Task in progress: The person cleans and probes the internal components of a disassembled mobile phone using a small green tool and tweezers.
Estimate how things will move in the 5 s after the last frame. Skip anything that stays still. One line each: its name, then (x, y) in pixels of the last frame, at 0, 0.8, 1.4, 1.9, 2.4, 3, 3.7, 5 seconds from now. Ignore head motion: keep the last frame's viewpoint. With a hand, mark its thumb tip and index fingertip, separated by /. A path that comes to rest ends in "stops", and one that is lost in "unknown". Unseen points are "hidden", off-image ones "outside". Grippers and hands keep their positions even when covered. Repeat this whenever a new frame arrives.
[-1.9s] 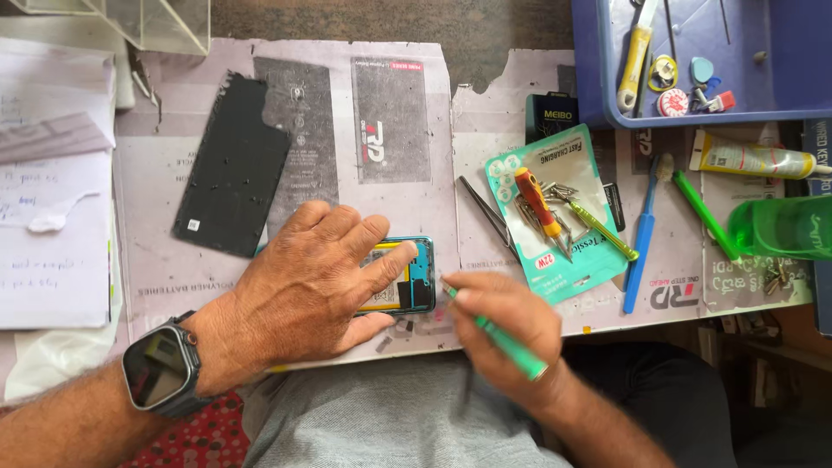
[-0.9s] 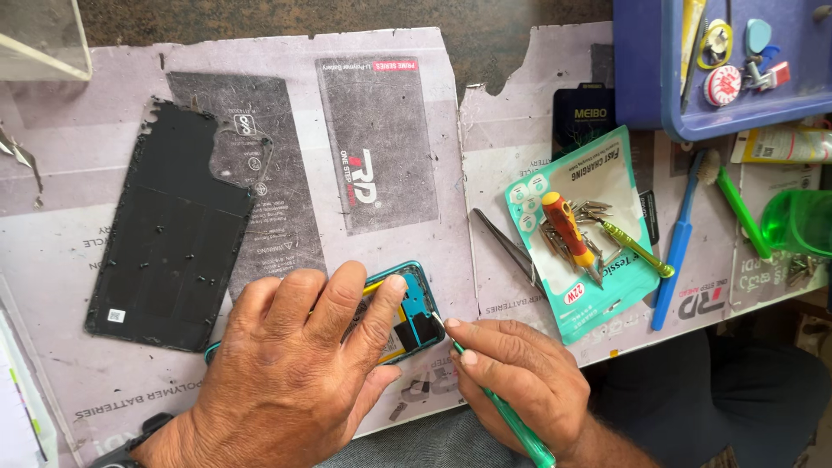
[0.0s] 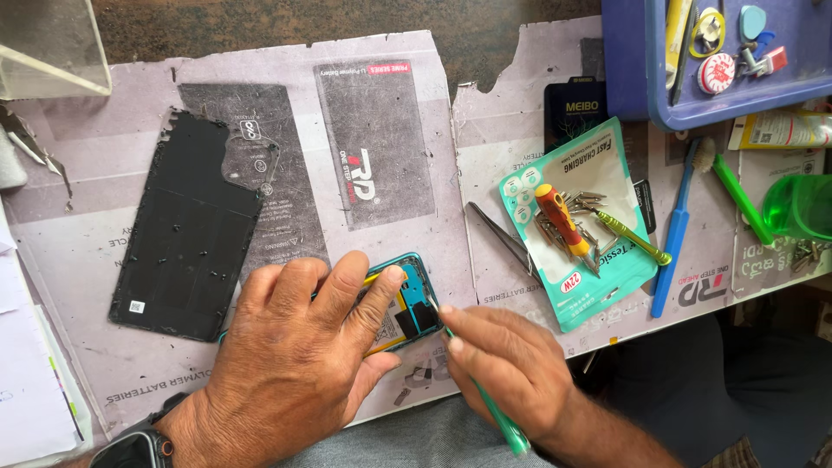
green-handled screwdriver: (495, 409) (494, 407) (493, 400) (493, 399) (495, 401) (496, 396) (493, 382) (498, 389)
right hand: (449, 339)/(462, 336) (447, 340)/(460, 340) (444, 334)/(457, 334) (441, 331)/(453, 332) (445, 334)/(458, 333) (443, 327)/(457, 327) (441, 320)/(458, 320) (443, 327)/(462, 332)

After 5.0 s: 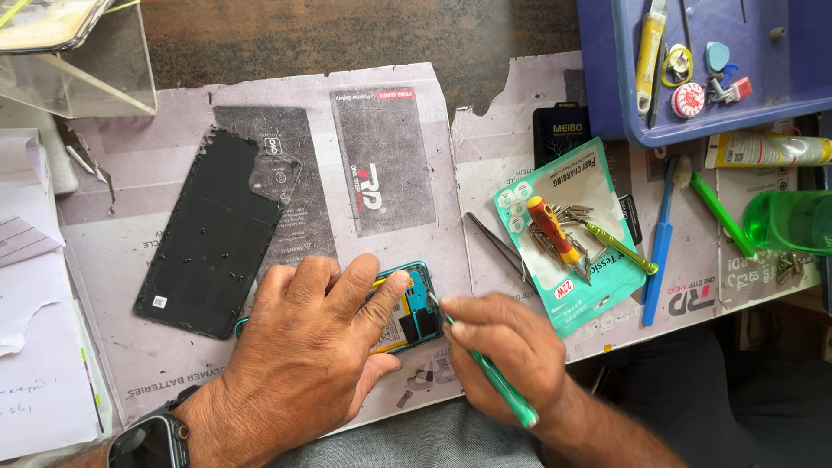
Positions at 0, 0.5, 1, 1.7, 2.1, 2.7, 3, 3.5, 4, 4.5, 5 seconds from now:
green-handled screwdriver: (499, 381) (496, 368) (497, 373) (499, 386) (501, 374) (526, 353) (443, 344) (444, 361) (580, 364) (522, 320) (523, 323)
right hand: (447, 325)/(464, 326) (446, 320)/(464, 320) (447, 322)/(465, 324) (451, 326)/(464, 327) (449, 328)/(464, 327) (490, 300)/(473, 287) (448, 318)/(430, 291) (458, 352)/(466, 331) (510, 338)/(500, 326) (462, 309)/(466, 288) (462, 312)/(465, 297)

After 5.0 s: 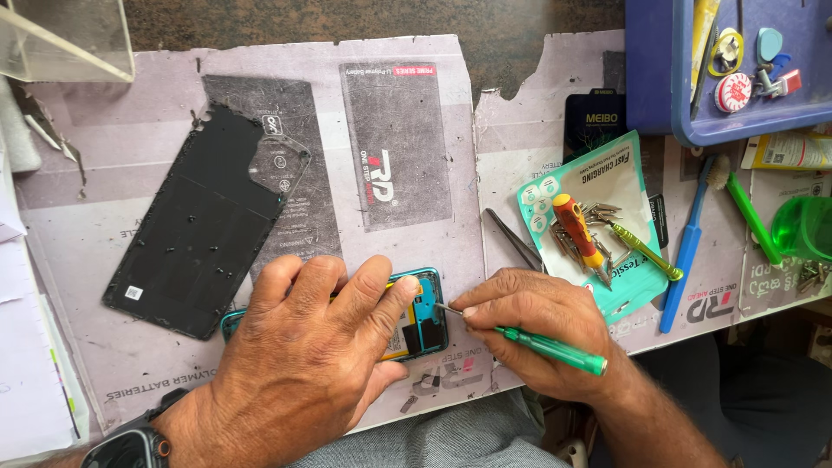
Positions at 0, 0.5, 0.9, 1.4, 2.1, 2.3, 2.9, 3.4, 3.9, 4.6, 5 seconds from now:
green-handled screwdriver: (539, 343) (541, 329) (541, 333) (531, 334) (501, 391) (507, 388) (505, 386) (517, 358) (525, 339) (524, 356) (515, 382)
right hand: (473, 326)/(477, 312) (479, 322)/(482, 309) (476, 328)/(482, 316) (467, 324)/(471, 312) (453, 332)/(457, 326) (454, 327)/(459, 326) (455, 328)/(460, 325) (456, 318)/(467, 317) (459, 317)/(470, 312) (458, 326)/(469, 323) (453, 331)/(463, 329)

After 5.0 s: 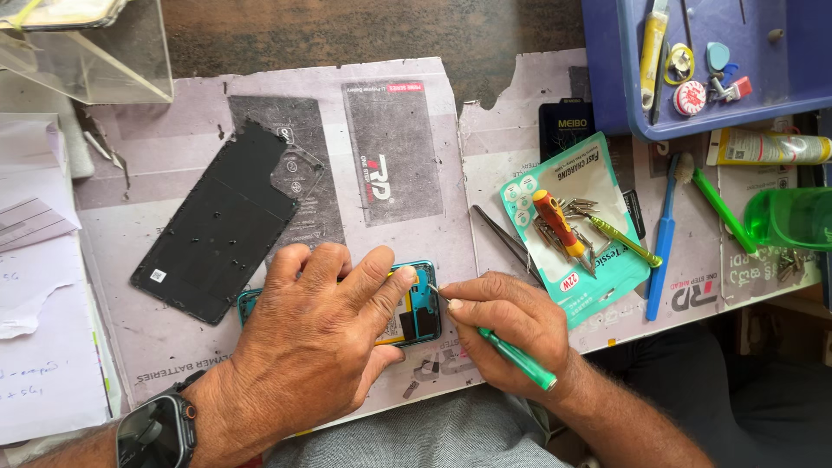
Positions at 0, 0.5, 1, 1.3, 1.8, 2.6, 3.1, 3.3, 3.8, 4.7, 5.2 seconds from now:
green-handled screwdriver: (510, 352) (512, 345) (512, 332) (512, 326) (513, 325) (513, 320) (514, 310) (461, 320) (467, 283) (526, 340) (529, 326)
right hand: (452, 311)/(460, 305) (452, 307)/(463, 301) (452, 297)/(462, 290) (452, 295)/(462, 288) (453, 295)/(464, 291) (452, 303)/(462, 295) (484, 287)/(467, 276) (436, 296)/(434, 277) (477, 265)/(471, 252) (477, 329)/(476, 311) (474, 321)/(481, 303)

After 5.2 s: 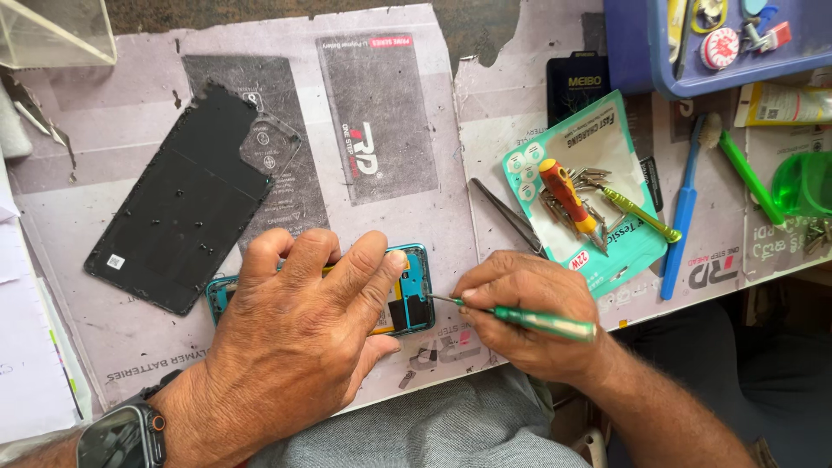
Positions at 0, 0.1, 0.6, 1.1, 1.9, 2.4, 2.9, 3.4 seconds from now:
green-handled screwdriver: (528, 320) (527, 310) (524, 303) (538, 297) (524, 310) (518, 305) (521, 313) (400, 309)
right hand: (468, 314)/(475, 296) (468, 308)/(474, 291) (465, 308)/(466, 295) (469, 289)/(475, 280) (461, 299)/(470, 285) (460, 296)/(465, 284) (467, 294)/(452, 272) (428, 300)/(437, 280)

